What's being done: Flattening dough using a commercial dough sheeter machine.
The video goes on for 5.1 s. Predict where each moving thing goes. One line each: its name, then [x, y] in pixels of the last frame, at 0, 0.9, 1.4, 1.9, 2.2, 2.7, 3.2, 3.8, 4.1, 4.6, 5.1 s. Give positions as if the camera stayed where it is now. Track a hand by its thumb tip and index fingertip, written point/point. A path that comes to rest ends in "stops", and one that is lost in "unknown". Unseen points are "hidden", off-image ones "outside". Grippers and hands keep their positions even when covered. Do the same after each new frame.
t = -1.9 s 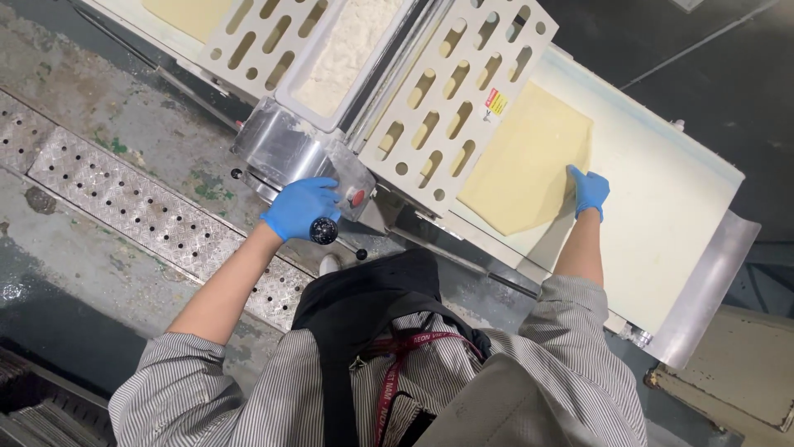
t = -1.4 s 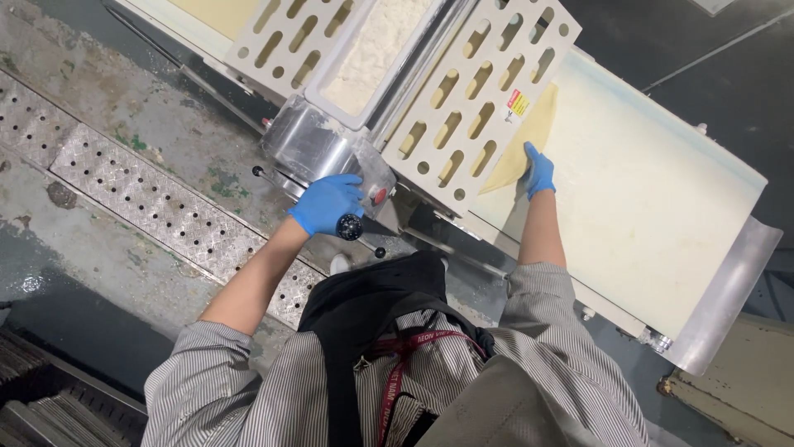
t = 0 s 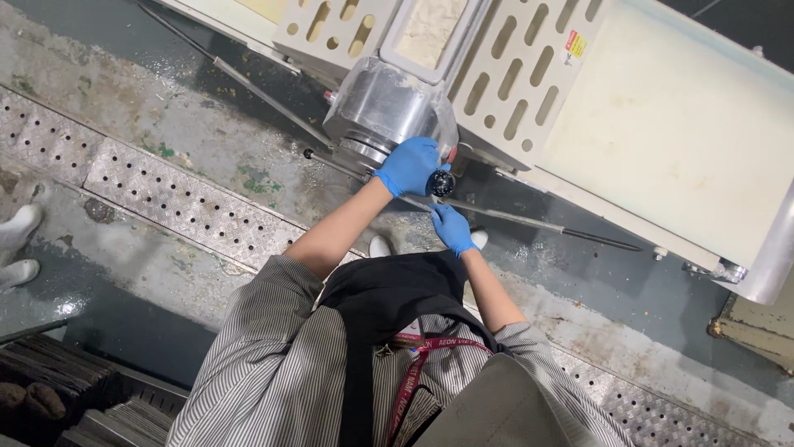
pale yellow dough sheet: [263, 7] [263, 7] [263, 7] [263, 7] [263, 7] [263, 7] [263, 7] [263, 7] [263, 7] [627, 140] [683, 150]
thickness adjustment handle with large black knob: [440, 184] [441, 172] [422, 186] stops
metal direction lever with black ball ends: [419, 205] [427, 193] [427, 193] [427, 193] [427, 193] [427, 193] [427, 193] [427, 193] [427, 193] [427, 193] [402, 219]
left hand: [445, 170]/[429, 171] [448, 166]/[433, 163] [376, 174]/[367, 152] [407, 172]/[407, 155] [462, 198]/[461, 184] [510, 199]/[508, 182] [510, 231]/[521, 198] [469, 205]/[472, 184] [472, 211]/[477, 184] [425, 220]/[420, 202] [393, 223]/[391, 234]
right hand: [432, 212]/[430, 205] [469, 90]/[466, 83] [449, 11]/[446, 4] [399, 36]/[397, 21] outside [712, 189]/[709, 185] outside [653, 123]/[661, 114] [655, 121]/[660, 112] [693, 182]/[728, 184] [521, 168]/[532, 134]

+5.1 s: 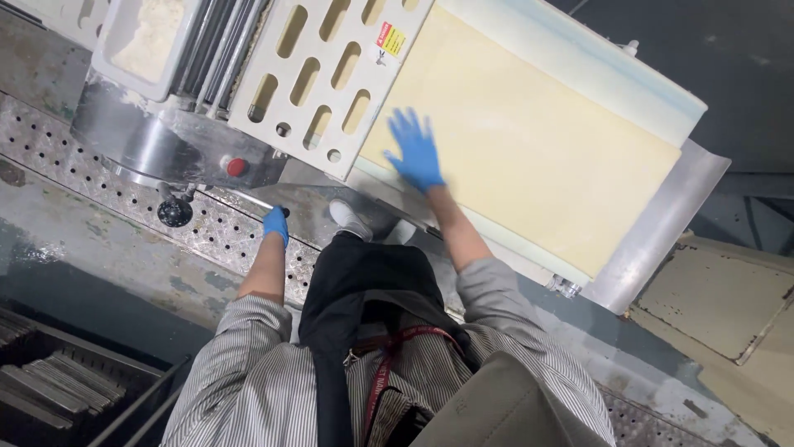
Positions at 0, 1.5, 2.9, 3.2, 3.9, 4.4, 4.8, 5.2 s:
pale yellow dough sheet: [527, 143] [539, 158] [462, 161] [468, 181] [466, 177] [512, 181] [500, 184] [460, 159]
metal direction lever with black ball ends: [257, 201] [275, 200] [189, 213] [189, 213] [189, 213] [194, 194] [197, 198] [180, 182]
left hand: [279, 197]/[282, 207] [258, 211]/[265, 205] [353, 132]/[337, 122] [373, 151]/[361, 135] [416, 194]/[403, 168] [202, 187]/[186, 208] [230, 194]/[242, 192] [416, 199]/[401, 168]
right hand: [391, 147]/[403, 108] outside [518, 150]/[555, 127] [387, 102]/[378, 72] [415, 140]/[415, 130] [478, 155]/[493, 156] [461, 137]/[480, 138] [427, 120]/[442, 118]

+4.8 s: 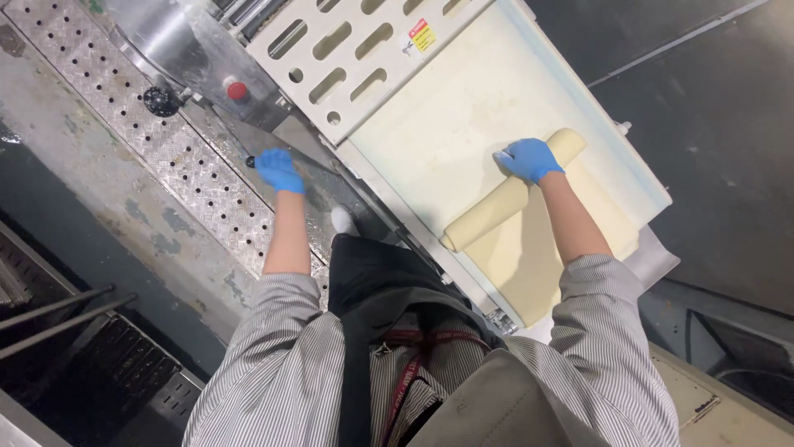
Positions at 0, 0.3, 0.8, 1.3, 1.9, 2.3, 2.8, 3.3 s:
pale yellow dough sheet: [521, 205] [495, 168] [514, 175] [530, 180] [581, 188] [563, 177] [538, 141] [566, 148]
metal direction lever with black ball ends: [236, 140] [226, 120] [226, 120] [226, 120] [226, 120] [291, 148] [335, 122] [335, 122]
left hand: [261, 151]/[272, 151] [439, 200]/[432, 168] [453, 192]/[454, 163] [473, 220]/[479, 192] [384, 133]/[378, 127] [308, 156]/[281, 152] [503, 116]/[509, 93] [561, 135]/[549, 108]
right hand: [494, 155]/[509, 162] [469, 129]/[482, 132] [482, 125]/[490, 122] [513, 128]/[532, 145] [556, 182]/[556, 179] [574, 208]/[601, 216] [554, 198]/[554, 190] [555, 185]/[543, 171]

